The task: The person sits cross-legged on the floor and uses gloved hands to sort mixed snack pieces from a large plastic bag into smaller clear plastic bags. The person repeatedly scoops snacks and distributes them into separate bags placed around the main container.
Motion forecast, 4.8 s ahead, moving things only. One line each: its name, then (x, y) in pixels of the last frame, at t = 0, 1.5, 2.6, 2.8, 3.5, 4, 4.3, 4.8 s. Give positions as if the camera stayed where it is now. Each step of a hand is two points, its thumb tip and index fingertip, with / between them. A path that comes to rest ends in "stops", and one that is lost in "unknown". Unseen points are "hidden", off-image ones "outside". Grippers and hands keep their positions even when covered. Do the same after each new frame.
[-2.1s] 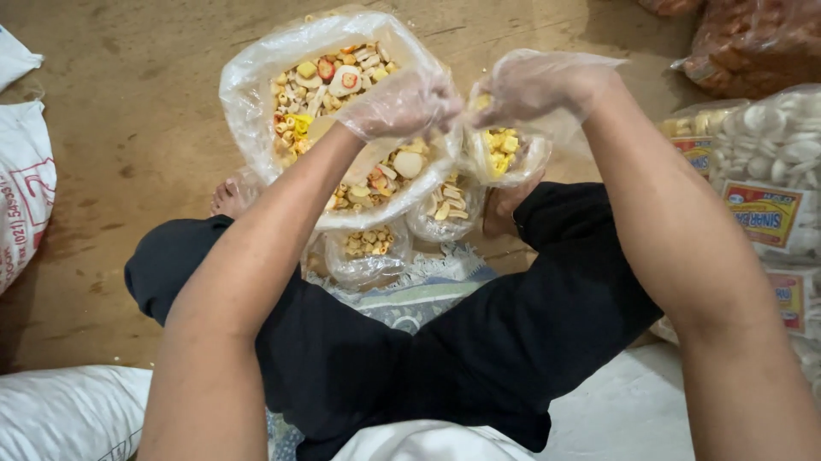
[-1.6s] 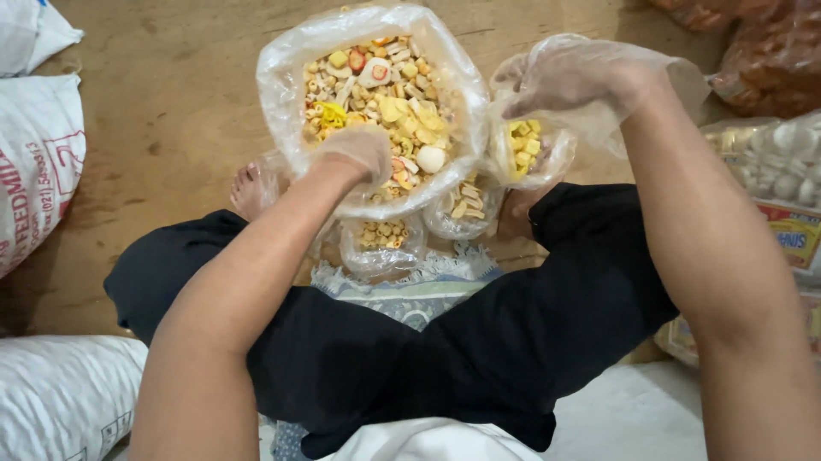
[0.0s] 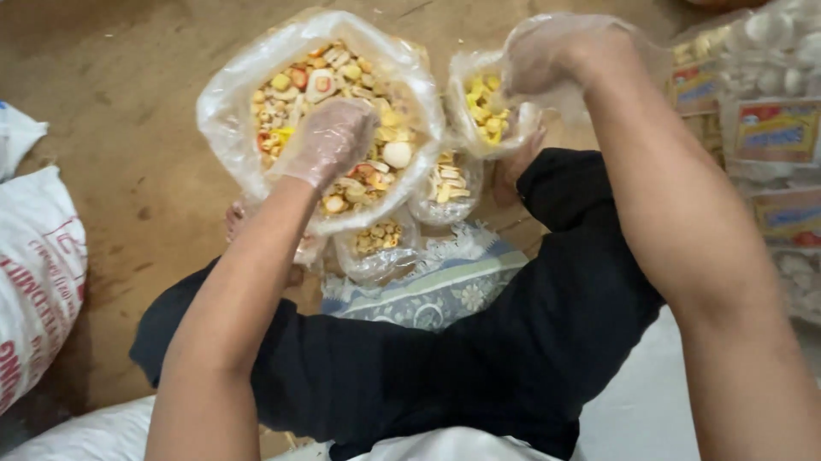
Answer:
left hand: (378, 115)/(358, 144) (372, 200)/(357, 169) (342, 163)/(349, 168) (348, 176)/(357, 185) (399, 156)/(402, 154) (393, 175)/(390, 154) (406, 174)/(402, 159) (408, 173)/(408, 161)
right hand: (504, 88)/(516, 68) (484, 161)/(487, 148) (407, 124)/(417, 124) (404, 143)/(417, 132) (450, 183)/(455, 152) (452, 190)/(460, 160) (441, 188)/(449, 160) (445, 139)/(446, 124)

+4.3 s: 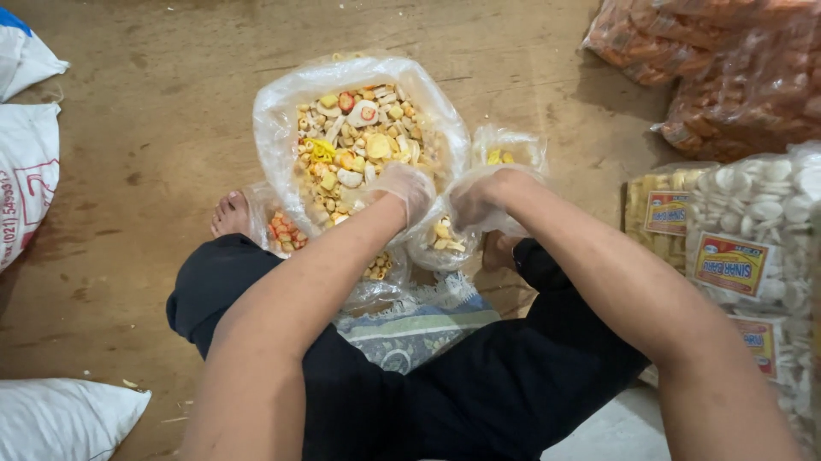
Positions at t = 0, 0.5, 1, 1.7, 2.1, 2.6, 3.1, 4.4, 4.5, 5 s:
left hand: (416, 215)/(414, 202) (422, 215)/(422, 205) (419, 208)/(415, 203) (427, 169)/(433, 153) (410, 153)/(410, 160) (369, 183)/(365, 183) (395, 187)/(404, 194) (415, 197)/(413, 191) (422, 190)/(429, 190) (445, 170)/(437, 172)
right hand: (453, 237)/(462, 214) (464, 195)/(466, 183) (451, 188)/(455, 188) (441, 187)/(461, 182) (460, 217)/(465, 200) (458, 214)/(475, 193) (454, 197)/(445, 184) (459, 195)/(471, 189) (463, 188)/(471, 180) (502, 169)/(508, 181)

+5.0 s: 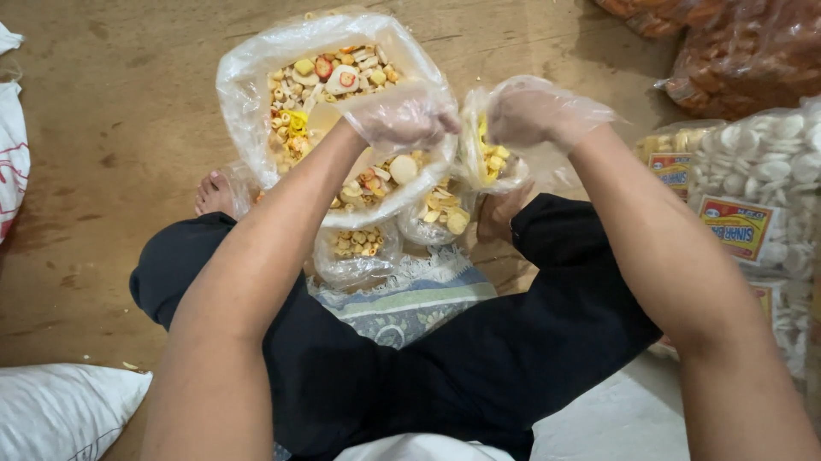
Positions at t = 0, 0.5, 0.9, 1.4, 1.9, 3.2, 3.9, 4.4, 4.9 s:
left hand: (433, 140)/(424, 142) (386, 145)/(390, 156) (390, 150)/(391, 159) (400, 163)/(392, 164) (402, 148)/(394, 156) (340, 181)/(344, 197) (344, 182)/(343, 196) (389, 179)/(396, 180) (389, 237)/(382, 218)
right hand: (494, 137)/(501, 150) (478, 164)/(498, 147) (474, 164)/(492, 148) (460, 163)/(475, 146) (435, 166)/(457, 150) (378, 271)/(388, 276) (371, 270)/(393, 257) (433, 215)/(428, 181) (480, 208)/(478, 203)

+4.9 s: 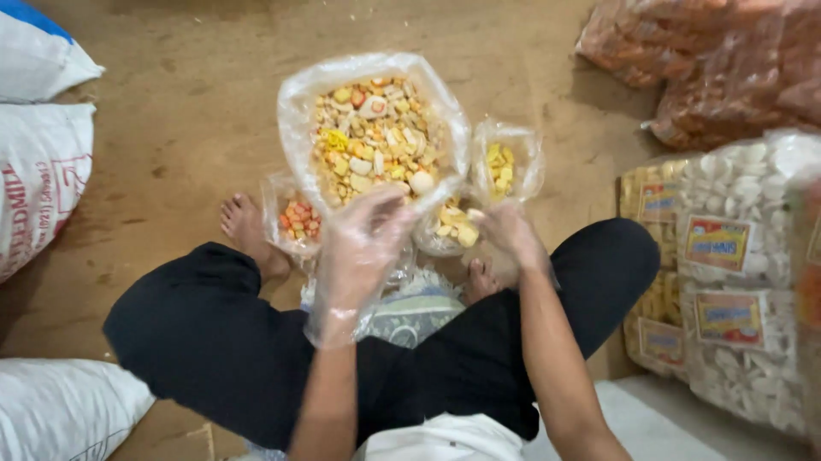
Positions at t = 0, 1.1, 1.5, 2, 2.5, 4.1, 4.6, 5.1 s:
round pale yellow chip: (468, 236) hidden hidden (480, 198) hidden hidden hidden hidden
left hand: (422, 213)/(415, 200) (374, 194)/(361, 181) (371, 188)/(373, 197) (386, 213)/(379, 207) (360, 227)/(351, 215) (359, 200)/(362, 193) (370, 191)/(359, 189) (354, 195)/(355, 204)
right hand: (489, 225)/(487, 222) (429, 224)/(430, 214) (416, 221)/(416, 199) (484, 205)/(480, 202) (442, 199)/(445, 197) (388, 264)/(384, 264) stops

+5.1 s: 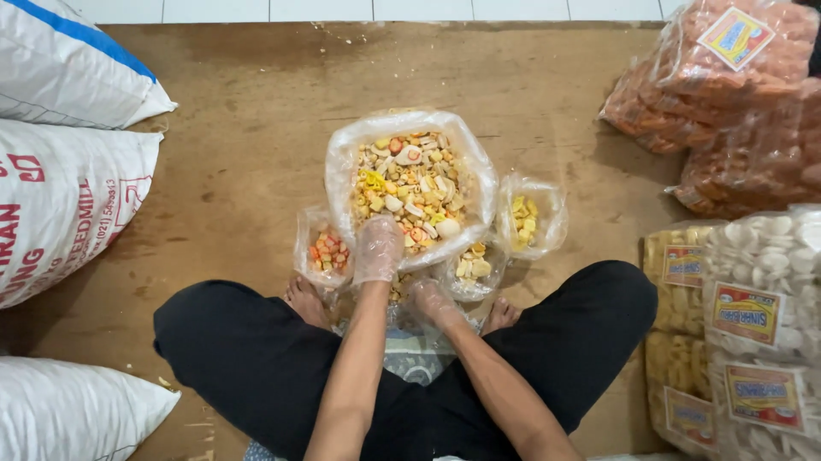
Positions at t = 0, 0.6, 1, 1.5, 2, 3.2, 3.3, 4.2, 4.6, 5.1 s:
left hand: (394, 231)/(394, 240) (413, 237)/(414, 227) (425, 299)/(426, 297) (406, 288)/(411, 282) (400, 282)/(401, 274) (397, 297)/(396, 298) (400, 292)/(398, 290) (407, 224)/(412, 208) (394, 217)/(399, 209) (414, 262)/(413, 250)
right hand: (412, 299)/(415, 304) (411, 284)/(416, 285) (424, 289)/(415, 298) (424, 283)/(418, 296) (421, 285)/(420, 299) (403, 314)/(410, 321) (403, 307)/(412, 320) (394, 316)/(405, 318) (392, 303)/(395, 307) (422, 264)/(419, 266)

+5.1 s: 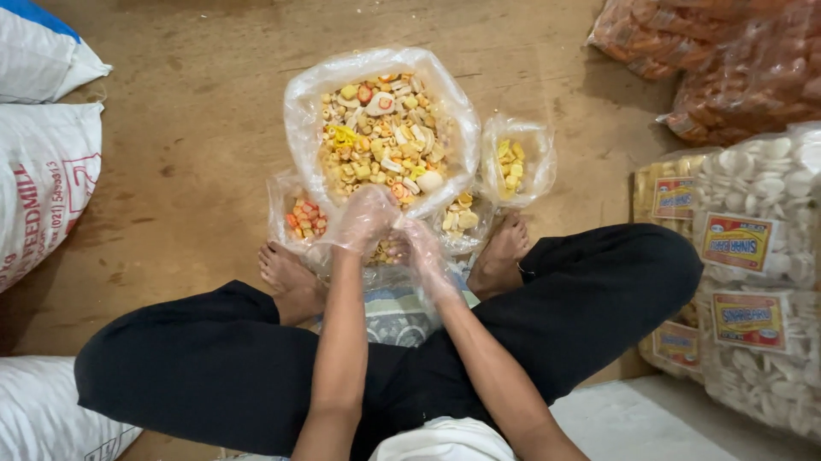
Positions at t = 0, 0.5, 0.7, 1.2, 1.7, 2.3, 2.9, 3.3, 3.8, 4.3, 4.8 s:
oblong white cracker: hidden hidden hidden hidden hidden (412, 190) (412, 192) (434, 203) hidden hidden hidden
left hand: (394, 219)/(392, 206) (395, 198)/(402, 199) (403, 197)/(408, 198) (404, 214)/(403, 214) (426, 235)/(419, 228) (383, 187)/(391, 176) (377, 184)/(388, 175) (383, 182)/(393, 173) (355, 177)/(357, 177) (390, 188)/(382, 191) (401, 193)/(385, 195)
right hand: (401, 221)/(399, 222) (433, 239)/(434, 239) (463, 222)/(454, 223) (428, 224)/(435, 221) (428, 222)/(426, 226) (464, 233)/(465, 233) (477, 225)/(494, 230) (452, 204)/(453, 189) (464, 208)/(465, 205) (459, 212)/(468, 198) (434, 211)/(447, 204)

